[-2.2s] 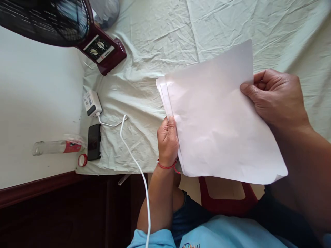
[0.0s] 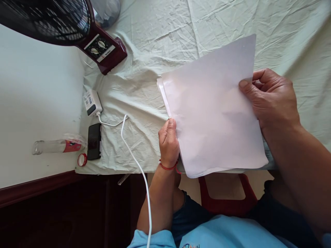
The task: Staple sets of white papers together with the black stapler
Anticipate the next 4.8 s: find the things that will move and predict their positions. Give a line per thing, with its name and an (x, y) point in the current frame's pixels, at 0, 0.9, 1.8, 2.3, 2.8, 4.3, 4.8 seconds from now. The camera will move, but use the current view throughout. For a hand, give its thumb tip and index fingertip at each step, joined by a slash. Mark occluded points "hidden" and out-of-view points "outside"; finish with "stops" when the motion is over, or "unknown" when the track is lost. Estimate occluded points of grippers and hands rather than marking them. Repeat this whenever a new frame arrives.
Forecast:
stack of white papers: (214, 113) (211, 113) (209, 111) (207, 111) (180, 109) (237, 93) (216, 85)
left hand: (174, 115)/(181, 128) (173, 116)/(186, 117) (173, 117)/(184, 118) (173, 116)/(184, 121) (147, 117)/(153, 114) unknown
right hand: (238, 82)/(244, 82) (230, 83)/(242, 83) (230, 85)/(240, 81) (230, 86)/(238, 77) (241, 75)/(224, 92) (259, 104)/(264, 83) (252, 98)/(261, 72)

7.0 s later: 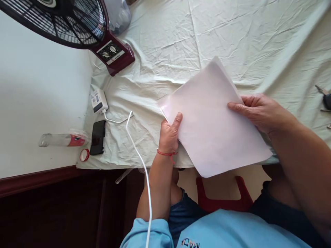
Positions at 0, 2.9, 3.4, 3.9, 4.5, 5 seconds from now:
stack of white papers: (215, 121) hidden (247, 125) (244, 122) (207, 109) (209, 112)
left hand: (182, 111)/(181, 109) (179, 122)/(192, 108) (177, 113)/(174, 105) (176, 112)/(185, 111) (187, 114)/(184, 115) (181, 113)/(176, 112)

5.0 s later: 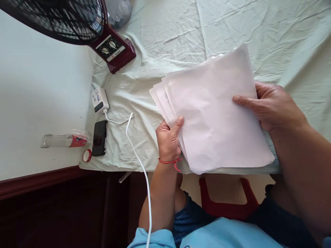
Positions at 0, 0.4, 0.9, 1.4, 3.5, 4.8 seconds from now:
stack of white papers: (216, 114) (220, 112) (216, 110) (218, 109) (211, 116) (149, 84)
left hand: (185, 115)/(180, 114) (181, 112)/(178, 113) (179, 112)/(177, 112) (178, 111)/(178, 112) (189, 116)/(189, 116) (143, 111)/(151, 101)
right hand: (232, 98)/(231, 90) (237, 95)/(237, 88) (234, 96)/(234, 88) (239, 93)/(241, 90) (242, 88)/(233, 91) (225, 94)/(220, 91)

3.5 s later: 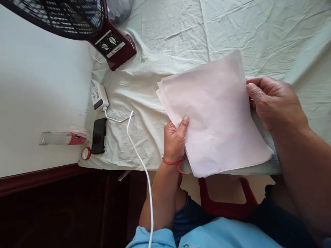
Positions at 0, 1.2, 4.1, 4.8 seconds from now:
stack of white papers: (213, 116) (149, 81) (229, 91) (238, 148)
left hand: (190, 114)/(191, 115) (143, 109)/(151, 99) (175, 123)/(173, 120) (192, 141)/(185, 147)
right hand: (245, 87)/(236, 90) (229, 92)/(223, 90) (250, 105)/(249, 99) (245, 122)/(241, 117)

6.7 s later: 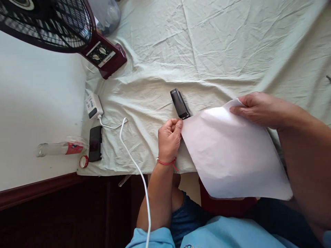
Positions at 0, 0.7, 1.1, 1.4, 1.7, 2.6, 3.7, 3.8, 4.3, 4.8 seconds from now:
stack of white papers: (235, 152) (234, 147) (232, 145) (232, 145) (232, 151) (205, 111) (208, 107) (208, 107) (208, 113) (208, 107)
left hand: (185, 120)/(182, 125) (181, 117)/(177, 116) (172, 124)/(183, 108) (174, 125)/(186, 109) (175, 123)/(176, 107) (177, 118)/(176, 119) (170, 118)/(160, 119) (170, 117)/(165, 119) (177, 117)/(169, 126) (169, 115)/(166, 121)
right hand: (230, 112)/(241, 118) (230, 106)/(238, 108) (235, 103)/(247, 104) (234, 102)/(243, 106) (220, 116)/(227, 122) (232, 77)/(230, 79) (227, 95)/(225, 83) (226, 95)/(225, 82) (227, 93)/(227, 86) (231, 87)/(237, 85)

